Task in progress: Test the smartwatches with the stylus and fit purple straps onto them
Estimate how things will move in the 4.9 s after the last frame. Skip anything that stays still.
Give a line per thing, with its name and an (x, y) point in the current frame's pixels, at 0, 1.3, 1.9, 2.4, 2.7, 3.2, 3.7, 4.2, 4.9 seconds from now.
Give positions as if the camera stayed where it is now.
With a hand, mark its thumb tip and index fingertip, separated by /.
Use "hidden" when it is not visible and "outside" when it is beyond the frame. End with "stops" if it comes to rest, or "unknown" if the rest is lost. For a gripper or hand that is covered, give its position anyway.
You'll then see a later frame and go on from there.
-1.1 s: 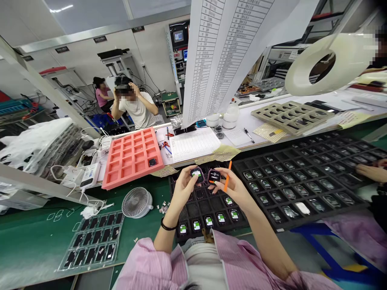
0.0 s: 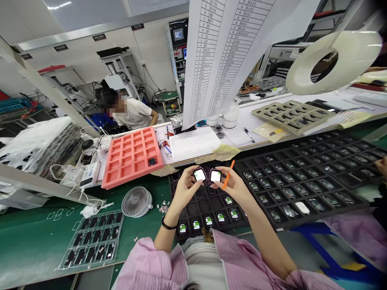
purple smartwatch: (199, 175) (200, 177) (198, 175) (200, 177) (200, 179) (199, 176) (196, 175) (197, 174) (205, 184)
left hand: (203, 179)/(199, 167) (199, 172)/(200, 170) (206, 181)/(200, 168) (202, 173)/(201, 170) (204, 172)/(204, 173) (201, 171)/(201, 170) (197, 171)/(197, 169) (193, 170)/(197, 167) (208, 188)/(214, 175)
right hand: (216, 181)/(216, 170) (216, 175)/(219, 173) (217, 178)/(215, 170) (220, 174)/(217, 172) (216, 176)/(217, 173) (214, 182)/(217, 172) (217, 179)/(216, 169) (219, 176)/(217, 169) (213, 183)/(211, 173)

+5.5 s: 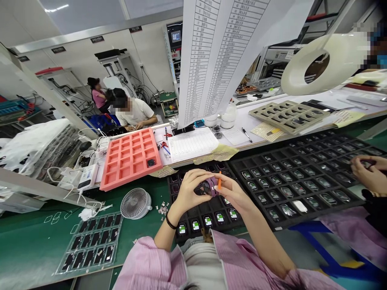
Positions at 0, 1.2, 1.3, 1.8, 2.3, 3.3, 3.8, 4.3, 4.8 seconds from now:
orange stylus: (220, 181) (249, 191) (252, 193) (256, 198) (254, 196) (228, 180) (231, 180) (230, 179) (196, 202)
purple smartwatch: (204, 188) (207, 183) (207, 183) (208, 184) (208, 185) (203, 182) (203, 181) (196, 174) (181, 210)
purple smartwatch: (212, 186) (211, 181) (211, 181) (212, 183) (213, 182) (211, 180) (211, 179) (215, 181) (192, 207)
left hand: (212, 193)/(214, 176) (210, 190)/(211, 173) (209, 190)/(210, 173) (211, 191)/(212, 174) (210, 191)/(212, 174) (215, 189)/(212, 170) (216, 188)/(210, 171) (202, 181)/(193, 167) (183, 215)/(182, 205)

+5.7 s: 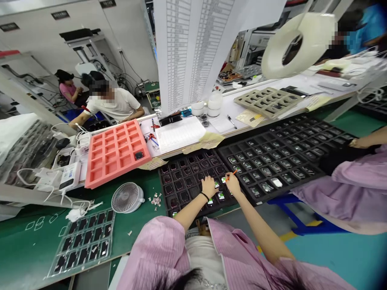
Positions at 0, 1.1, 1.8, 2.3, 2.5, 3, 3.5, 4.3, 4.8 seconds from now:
orange stylus: (232, 175) (219, 159) (216, 160) (217, 161) (217, 161) (223, 160) (219, 162) stops
purple smartwatch: (216, 184) (192, 159) (186, 161) (188, 162) (187, 162) (185, 162) (192, 159) (179, 162) (184, 167)
purple smartwatch: (225, 180) (206, 159) (200, 161) (201, 162) (201, 161) (218, 155) (211, 160) (203, 164) (204, 166)
left hand: (218, 190)/(213, 181) (195, 161)/(194, 156) (195, 162)/(193, 157) (191, 161)/(193, 156) (191, 161)/(192, 156) (177, 180)/(181, 158) (193, 168)/(189, 155) (187, 165)/(187, 157) (186, 163)/(189, 161)
right hand: (226, 176)/(225, 175) (208, 162)/(207, 156) (206, 162)/(203, 155) (207, 160)/(205, 156) (205, 165)/(205, 156) (212, 168)/(210, 154) (209, 167)/(208, 155) (206, 165)/(205, 158) (208, 162)/(205, 159)

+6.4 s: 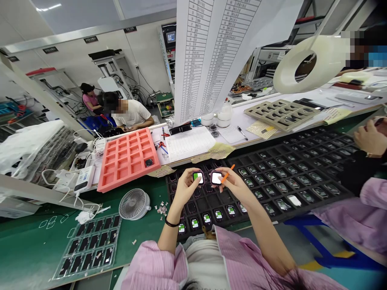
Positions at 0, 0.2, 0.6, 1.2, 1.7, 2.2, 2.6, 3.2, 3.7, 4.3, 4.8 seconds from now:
purple smartwatch: (198, 178) (197, 176) (197, 178) (198, 176) (199, 176) (198, 175) (199, 175) (202, 178) (205, 183) (208, 185) (208, 182)
left hand: (202, 177)/(200, 171) (203, 179)/(199, 169) (202, 176)/(199, 172) (202, 176)/(201, 171) (203, 179)/(201, 169) (203, 179)/(199, 168) (206, 184)/(199, 168) (209, 186)/(204, 167) (213, 189)/(215, 174) (218, 191)/(218, 176) (213, 188)/(212, 172)
right hand: (219, 176)/(216, 171) (217, 181)/(216, 171) (217, 176)/(214, 173) (213, 180)/(213, 171) (215, 173)/(215, 172) (213, 183)/(213, 172) (215, 177)/(215, 172) (219, 172)/(214, 170) (213, 183)/(209, 172) (214, 187)/(210, 175) (225, 176)/(220, 168)

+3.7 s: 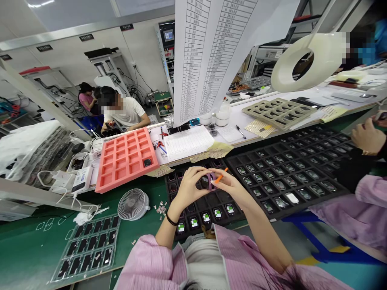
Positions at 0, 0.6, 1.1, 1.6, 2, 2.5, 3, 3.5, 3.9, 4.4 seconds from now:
orange stylus: (220, 176) (220, 179) (232, 173) (249, 184) (253, 192) (252, 192) (252, 192) (225, 178) (228, 177) (230, 176)
purple smartwatch: (204, 182) (206, 184) (207, 181) (204, 180) (204, 181) (206, 182) (205, 183) (205, 180) (202, 183) (199, 173)
left hand: (212, 188)/(214, 173) (217, 190)/(217, 175) (212, 187)/(211, 171) (209, 186)/(207, 170) (209, 187)/(207, 171) (212, 189)/(210, 172) (210, 188)/(209, 171) (212, 186)/(213, 168) (215, 188)/(211, 171) (207, 181)/(197, 166)
right hand: (212, 182)/(208, 171) (213, 187)/(209, 174) (223, 175)/(219, 167) (249, 180)/(229, 184) (245, 186)/(227, 188) (245, 187)/(228, 191) (249, 187)/(231, 191) (209, 181)/(223, 180) (213, 179)/(227, 180) (219, 176)/(228, 179)

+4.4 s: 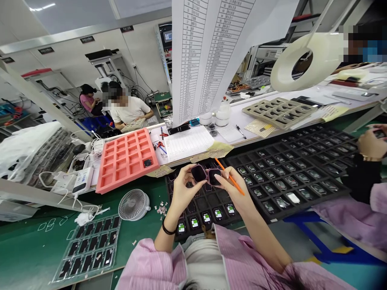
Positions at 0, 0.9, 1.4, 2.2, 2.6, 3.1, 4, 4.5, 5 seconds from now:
orange stylus: (229, 176) (219, 197) (196, 210) (202, 203) (205, 199) (215, 178) (217, 175) (220, 174) (222, 174)
purple smartwatch: (198, 173) (202, 205) stops
purple smartwatch: (215, 177) (214, 200) (211, 202) stops
purple smartwatch: (181, 227) (182, 229) (182, 229) (182, 227) (180, 226) (191, 186) (193, 182) stops
purple smartwatch: (194, 222) (194, 222) (192, 226) (193, 216) (194, 208) (193, 197) (192, 190) (198, 188) (202, 185)
left hand: (206, 182)/(197, 166) (197, 209)/(195, 204) (178, 236)/(181, 224) (180, 235)/(181, 223) (181, 232)/(180, 220) (195, 189)/(191, 179) (195, 179)/(195, 174) (194, 177)/(196, 171) (200, 190)/(195, 169)
right hand: (218, 176)/(227, 180) (210, 199)/(213, 202) (194, 220)/(192, 220) unknown

